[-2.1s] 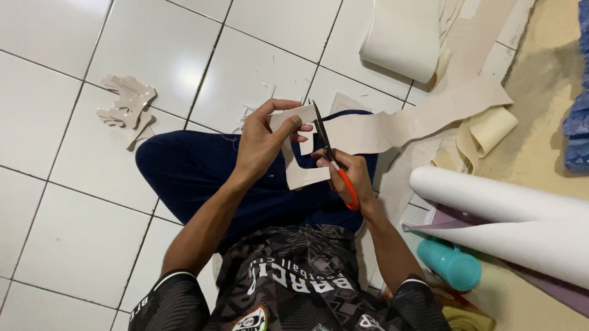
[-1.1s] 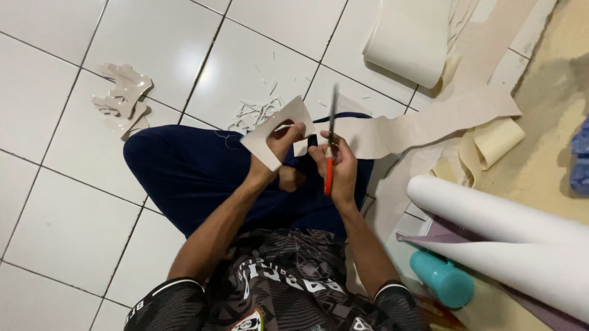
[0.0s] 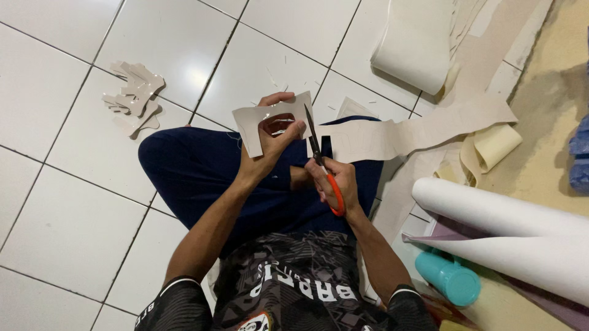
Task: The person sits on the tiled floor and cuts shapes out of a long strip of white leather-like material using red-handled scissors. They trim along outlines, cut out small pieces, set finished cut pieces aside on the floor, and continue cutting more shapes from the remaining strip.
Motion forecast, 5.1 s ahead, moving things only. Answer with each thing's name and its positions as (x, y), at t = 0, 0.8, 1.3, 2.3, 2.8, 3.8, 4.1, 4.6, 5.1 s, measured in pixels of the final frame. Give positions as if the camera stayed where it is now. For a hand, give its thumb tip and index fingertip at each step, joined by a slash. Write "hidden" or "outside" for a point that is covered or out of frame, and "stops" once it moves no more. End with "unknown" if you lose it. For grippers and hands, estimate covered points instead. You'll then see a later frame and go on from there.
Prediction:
red-handled scissors: (320, 161) (326, 158) (329, 157) (328, 162) (326, 169) (324, 170) (328, 172) (324, 177) (326, 164)
U-shaped white leather piece: (271, 110) (291, 142) (292, 144) (298, 109) (311, 106) (312, 119) (314, 130) (309, 146) (320, 157)
left hand: (301, 125)/(291, 96) (313, 137)/(307, 130) (314, 144)/(309, 132) (313, 140)/(303, 117) (306, 129)/(306, 116) (309, 138)/(308, 115) (312, 144)/(310, 122) (300, 125)/(298, 110) (310, 138)/(308, 125)

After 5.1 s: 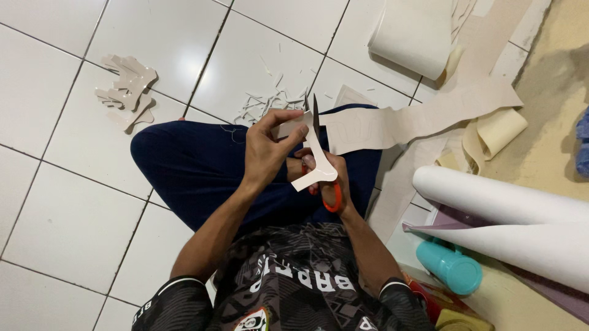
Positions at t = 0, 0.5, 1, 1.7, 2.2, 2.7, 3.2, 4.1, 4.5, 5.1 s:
red-handled scissors: (322, 154) (323, 152) (323, 159) (316, 149) (317, 152) (319, 154) (323, 153) (285, 158) (287, 154) (366, 178)
U-shaped white leather piece: (315, 147) (316, 155) (292, 154) (280, 141) (272, 130) (278, 134) (284, 139) (103, 116) (130, 96) (133, 92)
left hand: (304, 128)/(302, 114) (308, 135)/(306, 118) (292, 138)/(289, 104) (301, 131)/(296, 105) (294, 129)/(291, 108) (298, 131)/(301, 120) (304, 131)/(303, 118) (113, 90)/(111, 88) (140, 97)/(121, 100) (335, 168)/(343, 166)
right hand: (308, 156)/(297, 157) (307, 156)/(301, 151) (314, 164)/(306, 165) (307, 149)/(298, 140) (308, 155)/(299, 156) (309, 157)/(303, 157) (314, 154)/(308, 164) (280, 159)/(276, 170) (280, 153)/(275, 164) (357, 177)/(351, 181)

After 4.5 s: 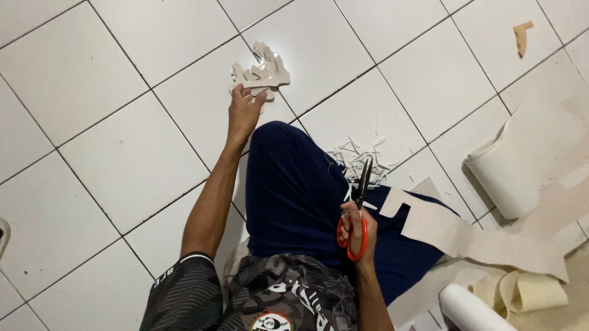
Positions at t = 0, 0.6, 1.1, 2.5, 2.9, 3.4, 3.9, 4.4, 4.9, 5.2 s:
red-handled scissors: (358, 208) (410, 268) (395, 262) (384, 233) (400, 237) (417, 241) (439, 235) (409, 233) (404, 238) (410, 241)
U-shaped white leather piece: (258, 84) (271, 85) stops
long white leather strip: (469, 242) (469, 242) (432, 221) (428, 208) (425, 211) (435, 209) (508, 202) (474, 219) (472, 219) (469, 231)
left hand: (265, 88)/(244, 80) (384, 241)/(388, 242) (354, 203)/(362, 208) (377, 186)/(383, 190) (401, 199)/(399, 191) (408, 207)/(406, 191) (456, 186)/(466, 157) (424, 201)/(442, 180) (426, 193)/(432, 184) (422, 208)/(425, 200)
right hand: (354, 204)/(341, 209) (404, 263)/(393, 262) (391, 256)/(380, 259) (384, 234)/(364, 238) (404, 246)/(379, 231) (414, 243)/(398, 249) (439, 238)/(420, 229) (409, 237)/(391, 229) (397, 237)/(388, 241) (403, 238)/(390, 233)

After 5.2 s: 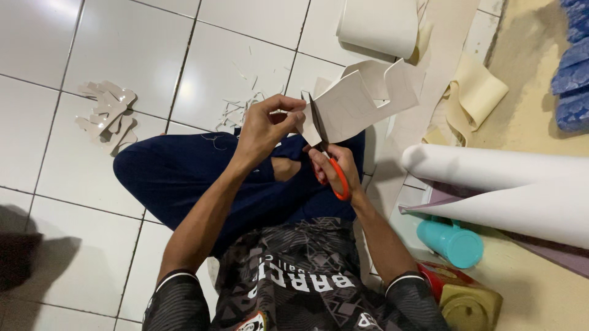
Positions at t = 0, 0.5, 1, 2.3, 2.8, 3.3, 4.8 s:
red-handled scissors: (324, 148) (322, 151) (315, 156) (317, 171) (316, 173) (302, 150) (279, 146)
long white leather strip: (359, 101) (359, 85) (346, 80) (333, 87) (328, 87) (325, 84) (311, 88)
U-shaped white leather piece with notched tip: hidden (308, 127) (305, 131) (296, 139) (298, 141) (309, 133) (232, 151)
left hand: (300, 115)/(303, 106) (296, 121)/(299, 116) (293, 120)/(293, 99) (283, 110)/(285, 100) (281, 117)/(282, 107) (277, 125)/(275, 118) (226, 117)/(226, 113)
right hand: (313, 151)/(306, 154) (314, 152)/(308, 164) (307, 160)/(303, 171) (301, 158)/(295, 161) (299, 152)/(293, 159) (296, 152)/(291, 163) (274, 151)/(276, 165)

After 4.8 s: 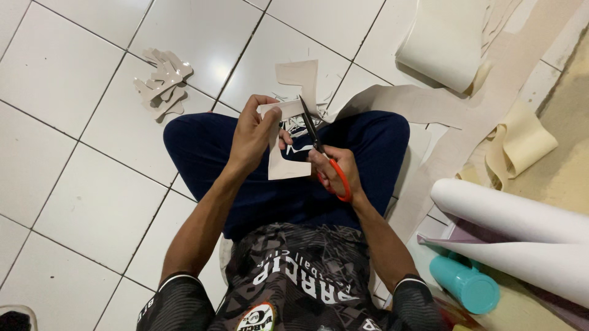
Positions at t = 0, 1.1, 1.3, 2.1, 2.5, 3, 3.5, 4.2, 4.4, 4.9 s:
red-handled scissors: (319, 148) (325, 143) (345, 136) (317, 151) (317, 149) (320, 153) (326, 152) stops
long white leather strip: (364, 99) (344, 94) stops
U-shaped white leather piece with notched tip: (274, 143) (309, 151) (299, 165) (260, 99) (264, 103) (267, 112) (285, 129) (289, 134) (287, 127) (283, 104)
left hand: (278, 109)/(278, 106) (302, 128)/(302, 126) (300, 133)/(299, 128) (290, 106)/(278, 77) (297, 113)/(286, 83) (296, 108)/(290, 89) (308, 126)/(304, 117) (313, 132)/(310, 118) (310, 131)/(304, 107) (301, 124)/(295, 101)
right hand: (313, 152)/(311, 166) (328, 143)/(311, 164) (339, 137)/(327, 139) (310, 155)/(304, 148) (309, 153)/(303, 144) (310, 157)/(308, 163) (319, 155)/(306, 152) (318, 151)/(313, 157) stops

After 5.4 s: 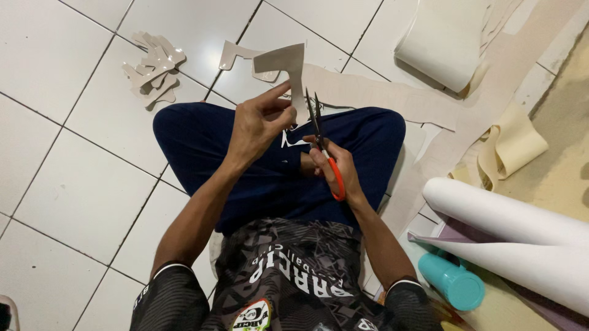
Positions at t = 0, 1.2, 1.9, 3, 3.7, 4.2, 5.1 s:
red-handled scissors: (322, 147) (315, 153) (321, 163) (318, 146) (322, 147) (315, 142) (318, 144)
U-shaped white leather piece with notched tip: (296, 83) (300, 100) (303, 124) (314, 146) (295, 147) (285, 132) (274, 117)
left hand: (292, 110)/(290, 80) (299, 118)/(297, 95) (300, 115)/(287, 90) (306, 128)/(303, 111) (301, 128)/(293, 86) (306, 128)/(291, 102) (294, 119)/(293, 99)
right hand: (314, 151)/(307, 141) (307, 156)/(300, 156) (307, 160)/(303, 167) (306, 149)/(297, 146) (314, 152)/(306, 149) (307, 143)/(299, 147) (311, 148)/(304, 153)

